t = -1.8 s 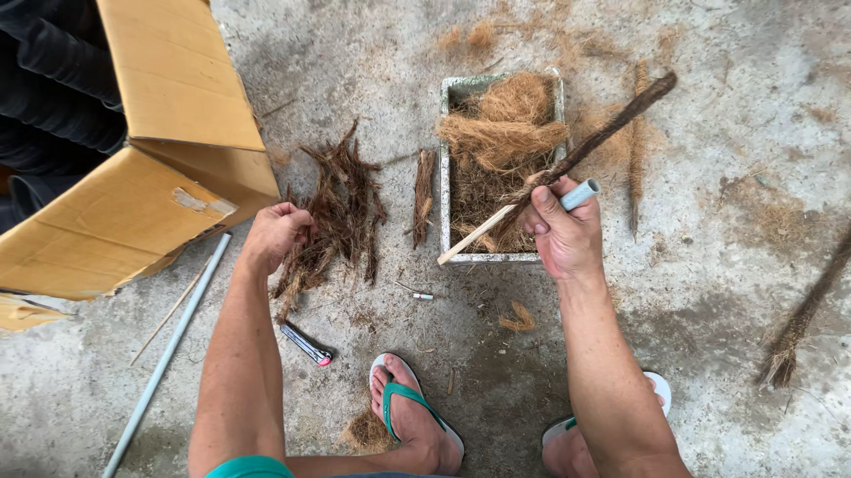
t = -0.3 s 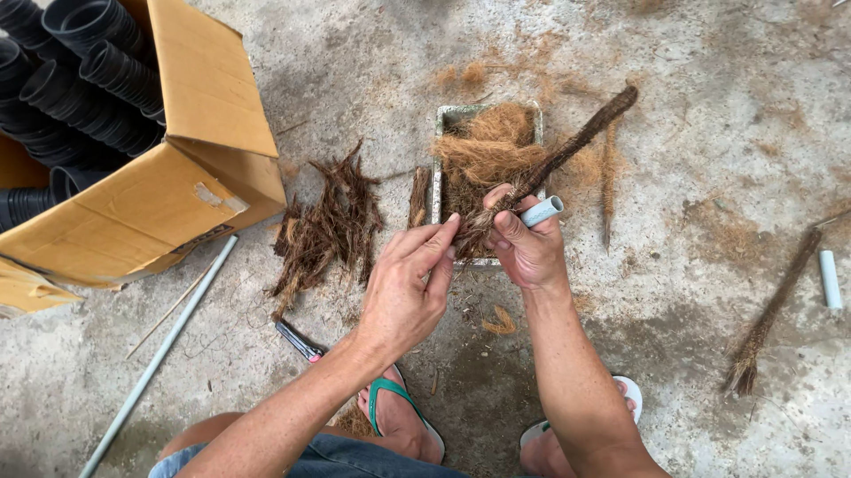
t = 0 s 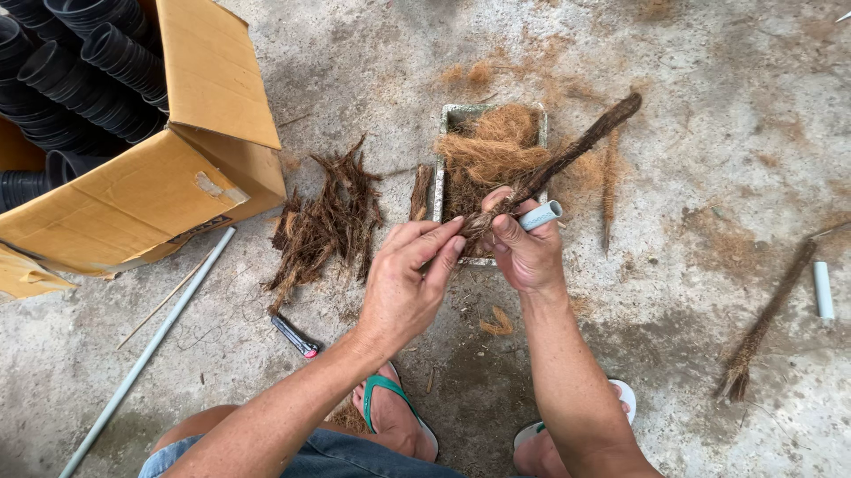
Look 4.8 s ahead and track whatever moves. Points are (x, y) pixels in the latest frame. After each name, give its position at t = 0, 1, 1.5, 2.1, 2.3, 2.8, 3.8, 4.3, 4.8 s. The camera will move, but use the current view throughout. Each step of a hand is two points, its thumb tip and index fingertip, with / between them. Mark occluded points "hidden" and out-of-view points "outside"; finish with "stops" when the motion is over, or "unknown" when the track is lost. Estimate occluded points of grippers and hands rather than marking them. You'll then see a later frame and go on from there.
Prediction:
stick wrapped in dark brown fiber: (552, 167) (514, 183) (476, 181) (478, 190) (493, 180) (535, 176) stops
short gray plastic pipe: (540, 215) (532, 221) (516, 221) (511, 229) (519, 220) (531, 221) (527, 220) stops
left hand: (461, 248)/(461, 221) (450, 247)/(448, 227) (441, 223)/(441, 213) (442, 224)/(440, 217) (443, 224)/(445, 219) (473, 228)/(481, 229) (453, 224)/(457, 177) (458, 222)/(463, 183) (457, 224)/(471, 198)
right hand: (503, 222)/(496, 212) (494, 225)/(485, 224) (485, 222)/(476, 227) (481, 231)/(473, 233) (485, 221)/(477, 213) (497, 221)/(490, 206) (487, 214)/(489, 206) (488, 216)/(496, 228) (485, 215)/(488, 219)

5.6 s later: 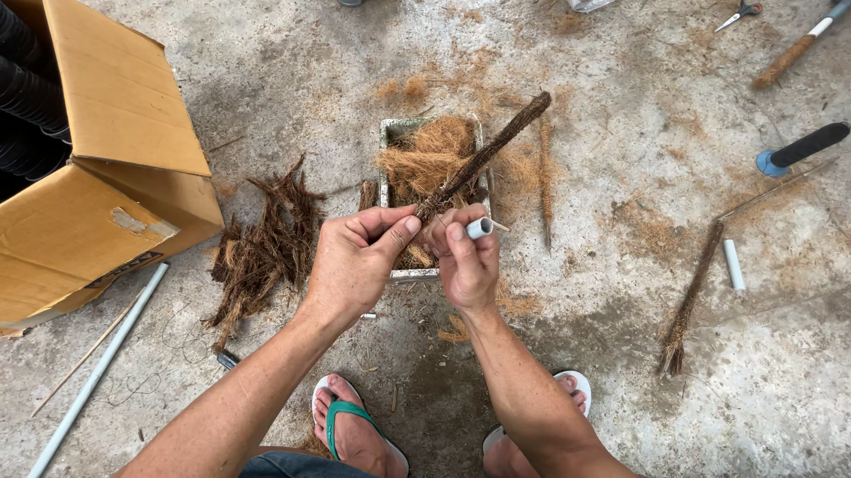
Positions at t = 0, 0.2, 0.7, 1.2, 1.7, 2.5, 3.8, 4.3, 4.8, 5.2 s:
stick wrapped in dark brown fiber: (459, 179) (443, 177) (392, 213) (413, 292) (438, 236) (379, 251) (405, 201) (387, 270) (428, 270) (416, 197)
short gray plastic pipe: (479, 228) (460, 243) (409, 303) (464, 252) (442, 270) (407, 297) (405, 283) (414, 286) (432, 251) (428, 256)
left hand: (414, 223)/(420, 211) (403, 217)/(405, 203) (373, 218)/(366, 227) (387, 294)/(379, 291) (395, 253)/(399, 253) (363, 254)/(362, 265) (367, 229)/(368, 225) (370, 288)/(361, 293) (388, 287)/(389, 283) (370, 241)/(368, 234)
right hand: (456, 228)/(454, 237) (433, 241)/(436, 251) (392, 276)/(411, 289) (428, 256)/(453, 257) (418, 249)/(422, 260) (387, 281)/(402, 286) (376, 274)/(398, 283) (398, 283)/(410, 280) (412, 264)/(418, 273) (397, 255)/(403, 266)

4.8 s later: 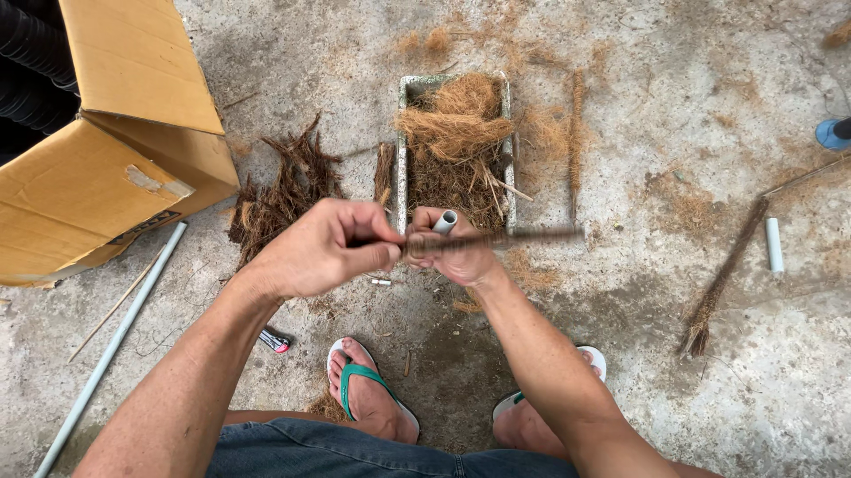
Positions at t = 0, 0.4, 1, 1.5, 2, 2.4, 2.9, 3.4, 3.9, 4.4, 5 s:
stick wrapped in dark brown fiber: (439, 243) (427, 163) (398, 209) (435, 296) (430, 176) (408, 162) (387, 229) (431, 305) (423, 175) (387, 230) (444, 245)
short gray plastic pipe: (445, 222) (441, 227) (400, 274) (442, 235) (434, 231) (403, 264) (405, 279) (446, 246) (429, 247) (409, 280) (446, 232)
left hand: (396, 260)/(397, 256) (377, 212)/(375, 203) (372, 227)/(378, 223) (391, 292)/(393, 287) (371, 217)/(375, 209) (367, 208)/(360, 202) (370, 239)/(378, 240) (383, 301)/(384, 300) (375, 222)/(372, 212) (358, 242)/(362, 243) (390, 264)/(389, 261)
right hand: (423, 235)/(430, 245) (408, 226)/(414, 237) (398, 260)/(403, 261) (412, 265)/(437, 255) (401, 236)/(413, 247) (387, 260)/(402, 260) (400, 261)/(409, 258) (410, 278)/(439, 264) (395, 245)/(412, 248) (395, 270)/(406, 269) (414, 250)/(425, 254)

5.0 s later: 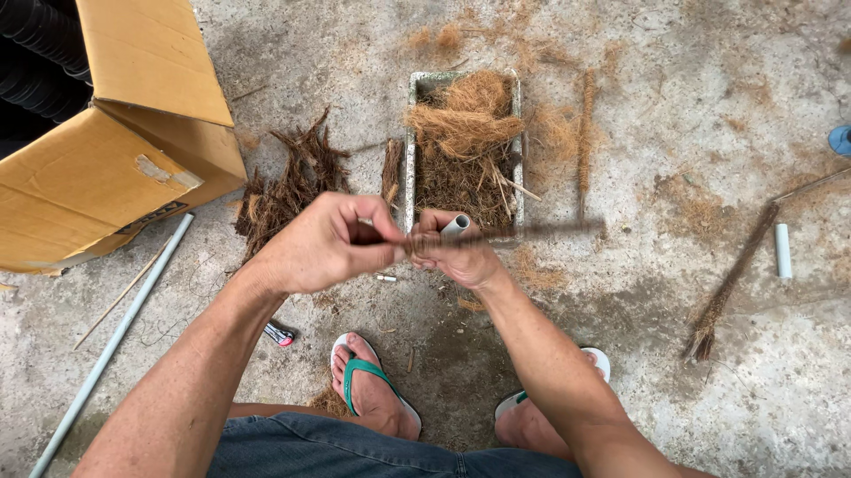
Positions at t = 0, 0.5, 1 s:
stick wrapped in dark brown fiber: (452, 240) (407, 196) (445, 303)
short gray plastic pipe: (455, 227) (400, 275) (455, 235)
left hand: (397, 259)/(397, 256) (369, 219)/(370, 221) (391, 298)/(389, 292)
right hand: (422, 245)/(432, 250) (390, 261)/(400, 268) (420, 268)/(447, 257)

